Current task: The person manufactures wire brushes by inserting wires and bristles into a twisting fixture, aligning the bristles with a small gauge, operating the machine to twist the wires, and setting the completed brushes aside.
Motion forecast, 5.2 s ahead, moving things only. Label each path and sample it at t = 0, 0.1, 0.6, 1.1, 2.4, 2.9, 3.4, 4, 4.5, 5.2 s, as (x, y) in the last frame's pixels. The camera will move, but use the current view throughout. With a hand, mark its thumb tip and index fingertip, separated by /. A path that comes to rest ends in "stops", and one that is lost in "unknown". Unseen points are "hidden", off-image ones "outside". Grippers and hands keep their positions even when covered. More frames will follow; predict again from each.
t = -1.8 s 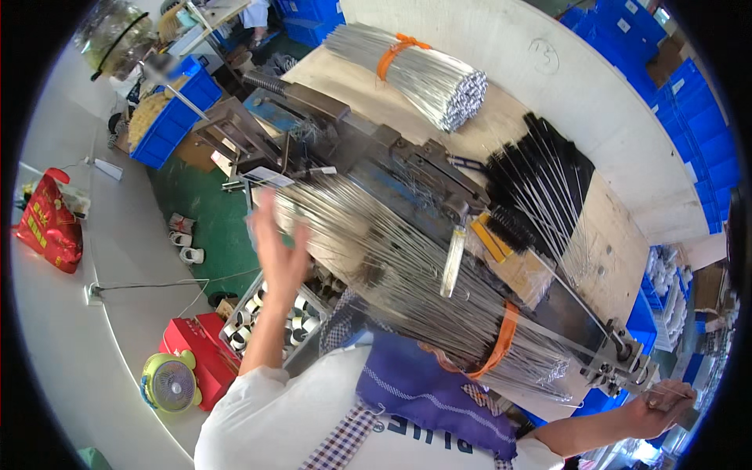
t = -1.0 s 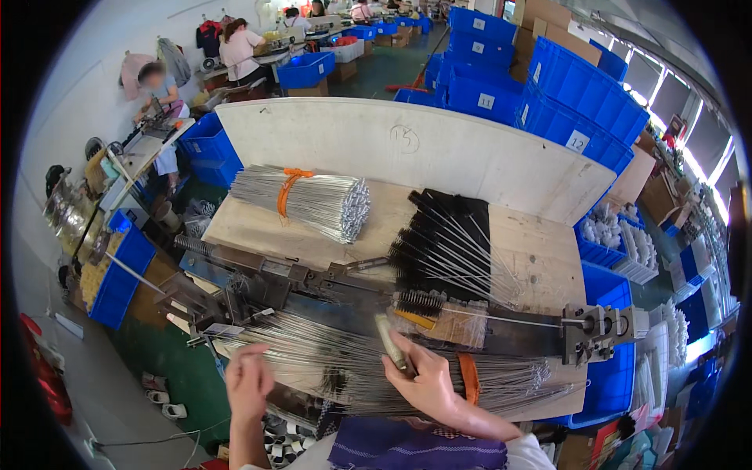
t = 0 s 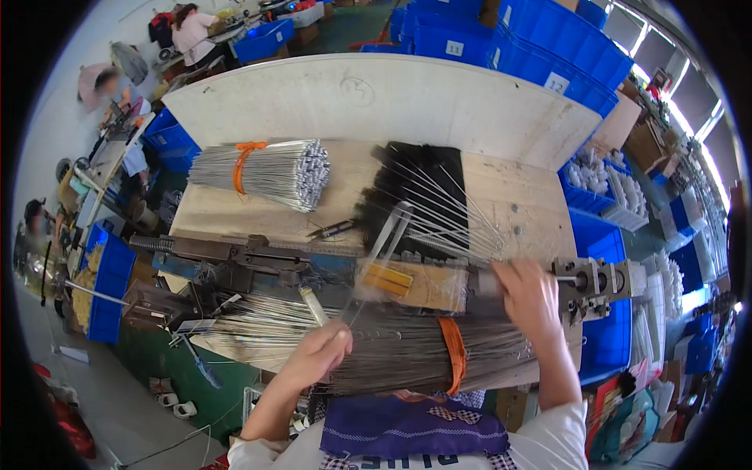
yellow bristle tray: (387, 280) (387, 280) (387, 280) hidden (486, 275) (428, 236) (380, 268) (346, 260) stops
small flat metal gauge: hidden hidden hidden hidden hidden hidden (412, 235) (369, 248) (333, 258) (338, 246)
white-handled clamp lever: (314, 307) (314, 307) (314, 307) (286, 315) (306, 315) (306, 315) (306, 315) hidden hidden hidden
folded wire brush stem: (378, 258) (355, 316) (512, 288) (437, 283) (390, 280) stops
bunch of black bristles: hidden hidden hidden hidden (272, 308) (361, 260) (359, 264) (340, 266) (337, 269) (344, 265)
left hand: (340, 334)/(345, 348) (334, 338)/(330, 339) (475, 301)/(457, 306) (309, 313)/(321, 324) (275, 320)/(292, 335) (366, 270)/(375, 287) (355, 275)/(377, 288) (303, 267)/(356, 261) (307, 269)/(355, 261) (298, 265)/(356, 259)
right hand: (505, 285)/(496, 262) (497, 242)/(492, 221) (544, 229)/(548, 230) (340, 277)/(333, 266) (484, 267)/(487, 260) (458, 242)/(437, 222) (397, 257)/(385, 250) (360, 289)/(344, 278) (352, 260)/(349, 254) (359, 252)/(352, 244)

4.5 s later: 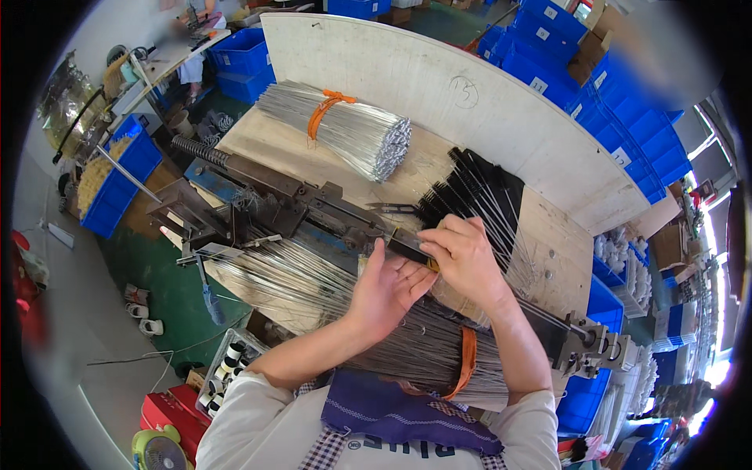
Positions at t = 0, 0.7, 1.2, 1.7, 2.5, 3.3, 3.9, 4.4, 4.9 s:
yellow bristle tray: (411, 250) (415, 249) (416, 247) (409, 241) (418, 248) (418, 249) (411, 245) (413, 256) (425, 274)
small flat metal gauge: (408, 239) (421, 229) (420, 243) (400, 254) (428, 261) (456, 286) (432, 245) hidden hidden
bunch of black bristles: (407, 250) (420, 249) (418, 250) (409, 243) (421, 246) (428, 250) (411, 249) (419, 256) (456, 270)
left hand: (378, 239)/(424, 248) (371, 231)/(425, 247) (371, 231)/(425, 246) (369, 234)/(422, 247) (362, 236)/(414, 246) (366, 234)/(413, 244) (371, 234)/(416, 241) (400, 257)/(413, 255) (385, 322)/(415, 298)
right hand: (426, 247)/(425, 240) (439, 242)/(435, 233) (438, 252)/(433, 243) (423, 263)/(420, 250) (449, 273)/(447, 261) (433, 279)/(428, 289) (442, 273)/(447, 234) (449, 292)/(450, 252) (395, 325)/(393, 319)

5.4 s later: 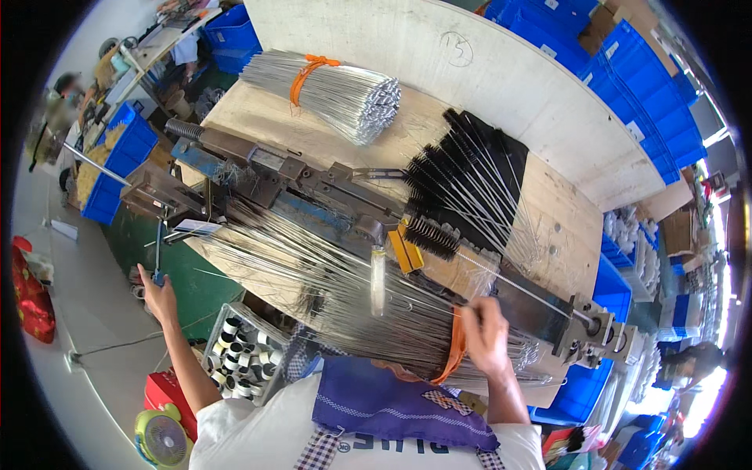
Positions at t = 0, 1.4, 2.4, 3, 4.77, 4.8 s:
yellow bristle tray: (405, 249) (405, 249) (405, 249) (405, 249) (557, 276) (557, 270)
blue-handled lever: (159, 276) (196, 280) stops
white-handled clamp lever: (377, 280) (330, 235) (329, 249) stops
folded wire brush stem: hidden hidden (358, 259) (494, 280) (525, 294) (525, 294)
bunch of black bristles: hidden hidden hidden hidden (417, 249) (474, 264)
left hand: (164, 277)/(136, 265) (208, 251)/(223, 267) (307, 276)/(305, 277) (458, 278)/(447, 276) (392, 271)/(391, 290) (462, 287)/(449, 307)
right hand: (464, 314)/(470, 303) (311, 264)/(294, 229) (542, 241)/(546, 224) (513, 297)/(504, 278) (560, 275)/(565, 274) (568, 267)/(572, 267)

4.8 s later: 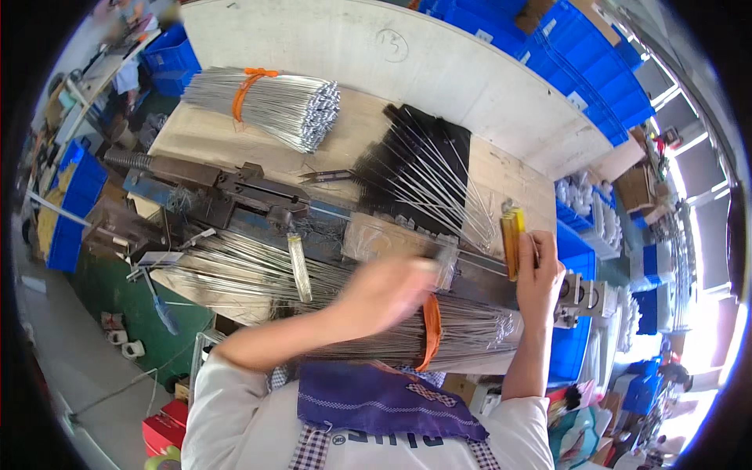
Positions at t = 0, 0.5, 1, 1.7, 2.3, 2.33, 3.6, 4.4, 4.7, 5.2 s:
yellow bristle tray: (512, 242) (375, 208) (388, 231) (378, 233) (349, 218) (350, 218) (346, 216) (340, 206) (350, 216) (348, 217)
small flat metal gauge: hidden hidden (425, 205) (363, 216) (358, 213) (358, 212) (339, 208) (329, 224) (350, 193) (367, 203)
bunch of black bristles: (430, 251) (361, 215) (370, 225) (359, 230) (345, 221) (346, 221) (342, 219) (335, 211) (348, 216) (345, 219)
left hand: (423, 275)/(414, 296) (356, 220)/(363, 242) (366, 222)/(406, 235) (323, 213)/(401, 231) (303, 208)/(364, 209) stops
right hand: (523, 237)/(527, 237) (407, 215)/(392, 200) (405, 222)/(393, 221) (381, 220)/(378, 213) (375, 219)/(374, 209) (376, 219)/(375, 210) (362, 214)/(362, 207) (357, 231)/(351, 221) (373, 198)/(373, 190) (389, 220)/(385, 203)

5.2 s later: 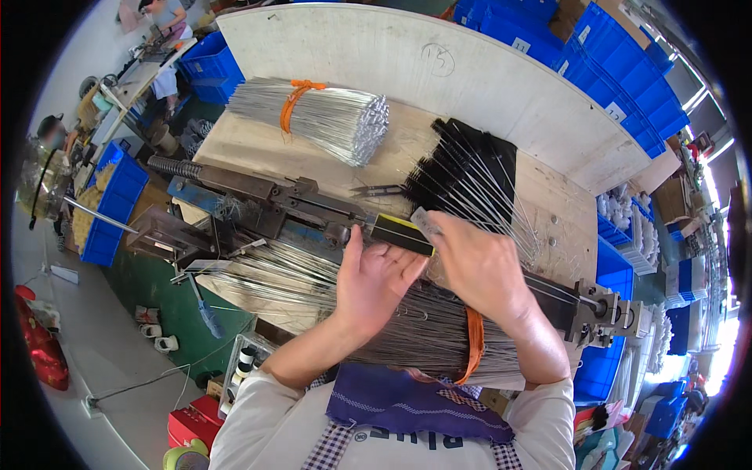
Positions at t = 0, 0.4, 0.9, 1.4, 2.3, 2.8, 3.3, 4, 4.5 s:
yellow bristle tray: (403, 234) (396, 230) (437, 263) (444, 263) stops
blue-handled lever: (211, 321) (211, 321) (211, 321) (186, 311) (210, 318) stops
white-handled clamp lever: (324, 287) (324, 287) (324, 287) (324, 287) (324, 287) (416, 309) (384, 294) (350, 278) (350, 278)
folded wire brush stem: (529, 278) (529, 278) (529, 278) (529, 278) (529, 278) (529, 278) (487, 265) hidden hidden
folded wire brush stem: hidden hidden hidden hidden hidden hidden (400, 306) (390, 296) (535, 291)
bunch of black bristles: (402, 236) (394, 235) (443, 248) (443, 248) (443, 248) (443, 248) (437, 248) hidden hidden
left hand: (355, 224)/(415, 228) (366, 221)/(402, 231) (413, 272)/(420, 263) (190, 307)/(162, 290) (443, 364)/(465, 320) (227, 295)/(245, 299) (367, 292)/(353, 285) (345, 310)/(341, 311) (492, 290)/(472, 292)
right hand: (444, 240)/(441, 222) (429, 262)/(427, 234) (426, 329)/(421, 321) (419, 328)/(421, 321) (607, 325)/(590, 334) (390, 308)/(404, 271) (480, 257)/(491, 243) (550, 239)/(548, 220) (566, 273)/(565, 265)

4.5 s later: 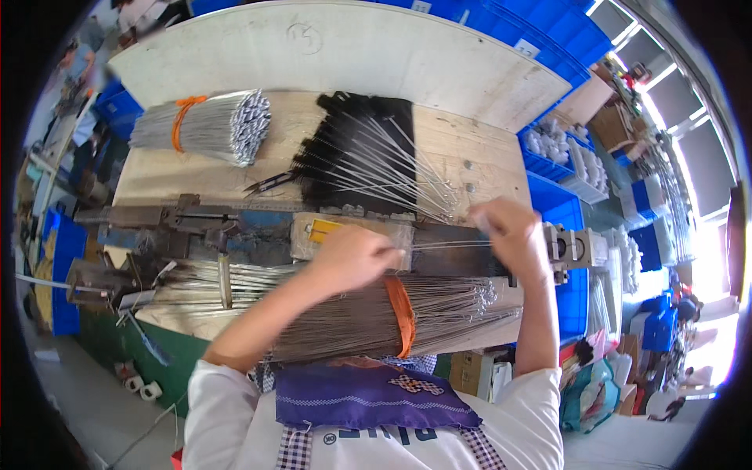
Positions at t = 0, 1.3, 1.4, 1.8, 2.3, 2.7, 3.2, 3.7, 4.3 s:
yellow bristle tray: (325, 231) (342, 228) (351, 224) (447, 228) (344, 193) (326, 222) (323, 224) (297, 222) (289, 217)
small flat metal gauge: hidden hidden hidden hidden hidden (357, 196) (315, 205) (276, 215) (282, 214)
folded wire brush stem: (444, 246) (397, 242) stops
bunch of black bristles: hidden hidden hidden (253, 259) (296, 212) (302, 221) (315, 221) (278, 227) (284, 222)
left hand: (403, 254)/(385, 261) (161, 270)/(181, 274) (166, 267)/(182, 271) (250, 285)/(269, 311) (295, 223)/(307, 242) (291, 232)/(315, 250) (263, 227)/(351, 221) (232, 227)/(309, 216) (233, 221)/(298, 213)
right hand: (484, 218)/(480, 209) (358, 221)/(356, 212) (364, 217)/(364, 213) (447, 223)/(456, 223) (373, 195)/(357, 180) (339, 215)/(328, 210) (346, 231)/(321, 200) (297, 214)/(295, 209) (307, 218)/(302, 208)

